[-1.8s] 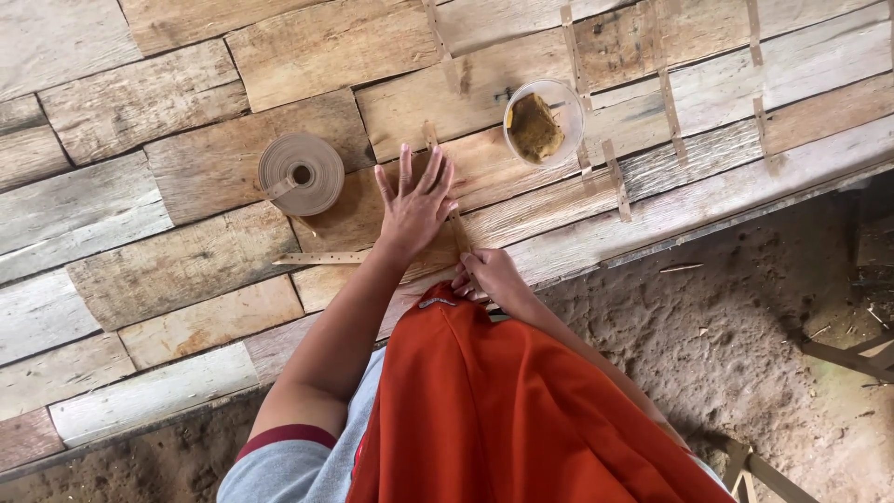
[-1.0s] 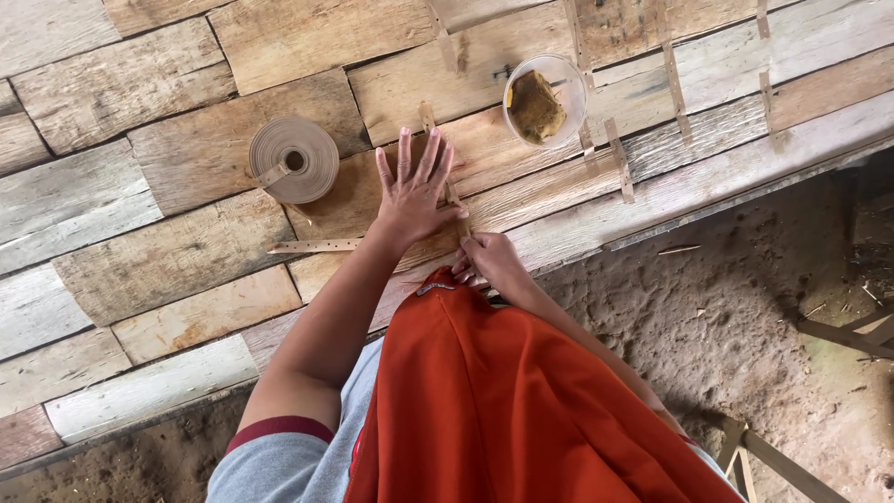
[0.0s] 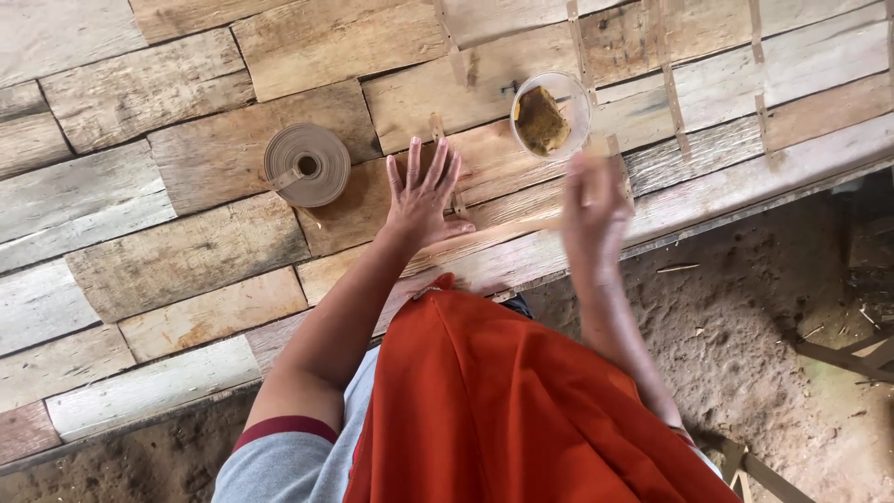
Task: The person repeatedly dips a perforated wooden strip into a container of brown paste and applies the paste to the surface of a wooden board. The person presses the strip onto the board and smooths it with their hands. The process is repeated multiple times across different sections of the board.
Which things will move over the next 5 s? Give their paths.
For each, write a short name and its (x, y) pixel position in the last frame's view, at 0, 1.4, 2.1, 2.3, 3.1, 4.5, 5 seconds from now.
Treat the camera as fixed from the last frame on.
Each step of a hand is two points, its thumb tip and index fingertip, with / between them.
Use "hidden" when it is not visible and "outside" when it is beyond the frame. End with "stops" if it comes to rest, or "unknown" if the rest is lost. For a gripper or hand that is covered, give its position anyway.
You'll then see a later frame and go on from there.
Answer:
perforated brown strip: (538, 224) (588, 163) (593, 162) (597, 164) (600, 159) (610, 159) (604, 167)
left hand: (471, 232)/(457, 155) (456, 193)/(443, 146) (455, 190)/(443, 144) (455, 190)/(445, 144) (446, 175)/(449, 139) (482, 138)/(484, 95) (440, 179)/(427, 138)
right hand: (580, 165)/(572, 164) (432, 133)/(462, 101) (434, 127)/(466, 100) (435, 128)/(467, 99) (452, 196)/(477, 162) (497, 191)/(513, 171) (468, 164)/(485, 147)

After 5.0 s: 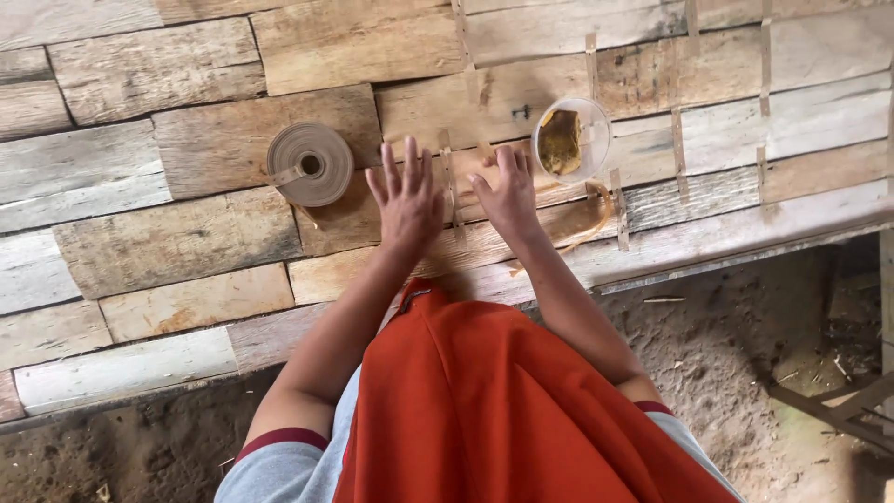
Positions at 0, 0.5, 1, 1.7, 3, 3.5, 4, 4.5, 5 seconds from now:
perforated brown strip: (603, 200) (585, 192) (534, 161) (495, 144) (622, 194) (568, 237) (563, 189) (544, 159) (521, 161)
clear plastic tub of brown paste: (571, 140) (571, 140) (571, 140) (571, 140) (576, 133) (492, 175) stops
left hand: (441, 191)/(432, 150) (454, 189)/(427, 141) (439, 174)/(412, 136) (421, 171)/(407, 132) (489, 203)/(488, 160) (461, 233)/(437, 157) (485, 253)/(484, 261) (455, 224)/(455, 233) (478, 195)/(475, 176)
right hand: (470, 180)/(488, 166) (429, 147)/(463, 111) (428, 74)/(439, 73) (402, 60)/(412, 67) (548, 174)/(552, 169) (479, 199)/(469, 192) (632, 141)/(608, 125) (633, 101)/(640, 89) (487, 227)/(471, 188)

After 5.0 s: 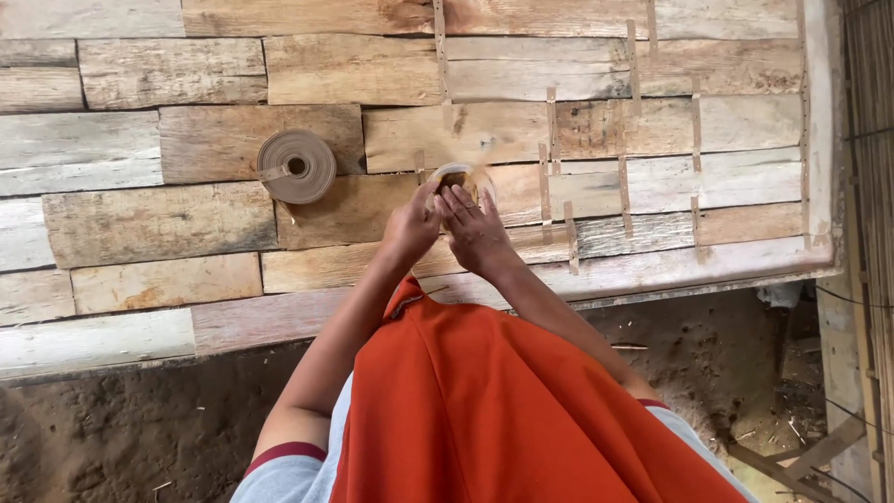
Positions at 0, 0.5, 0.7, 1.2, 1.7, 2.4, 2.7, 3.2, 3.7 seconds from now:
perforated brown strip: (481, 179) (418, 248) (400, 211) (366, 191) (387, 208) (356, 170) (359, 195) (363, 182) (363, 170)
left hand: (440, 203)/(440, 188) (411, 201)/(419, 187) (369, 210)/(373, 202) (421, 258)/(438, 255) (368, 174)/(377, 167) (343, 118)/(357, 124) (349, 112)/(348, 107) (352, 92)/(351, 90) (356, 94)/(347, 91)
right hand: (449, 238)/(435, 198) (445, 232)/(436, 195) (447, 230)/(440, 193) (399, 181)/(390, 163) (394, 233)/(404, 221) (345, 188)/(352, 186) (354, 182)/(351, 186) (362, 176)/(359, 180) (361, 170)/(358, 175)

